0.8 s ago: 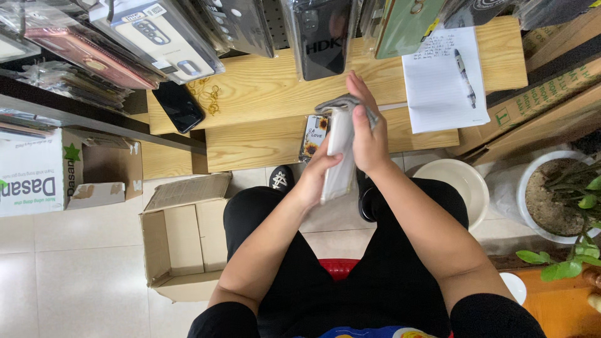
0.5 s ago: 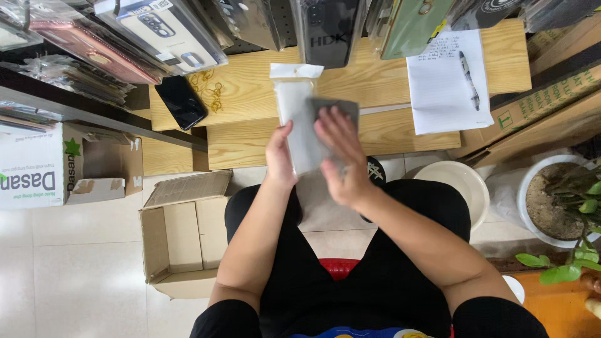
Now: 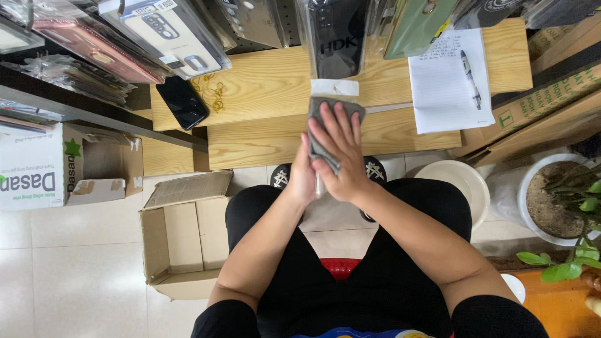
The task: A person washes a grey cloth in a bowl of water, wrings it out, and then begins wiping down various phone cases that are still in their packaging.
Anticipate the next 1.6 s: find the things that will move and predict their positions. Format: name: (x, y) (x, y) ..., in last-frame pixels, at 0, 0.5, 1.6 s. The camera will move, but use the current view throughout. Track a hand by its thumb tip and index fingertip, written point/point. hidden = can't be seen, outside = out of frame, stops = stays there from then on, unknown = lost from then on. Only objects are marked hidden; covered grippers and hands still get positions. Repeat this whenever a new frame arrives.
grey cloth: (333, 129) (333, 132) (357, 122)
phone case in clear and white packaging: (332, 131) hidden (319, 132)
left hand: (307, 128)/(338, 116) (335, 149)/(344, 138) (318, 144)/(323, 123)
right hand: (315, 163)/(310, 124) (322, 169)/(307, 136) (367, 113)/(371, 126)

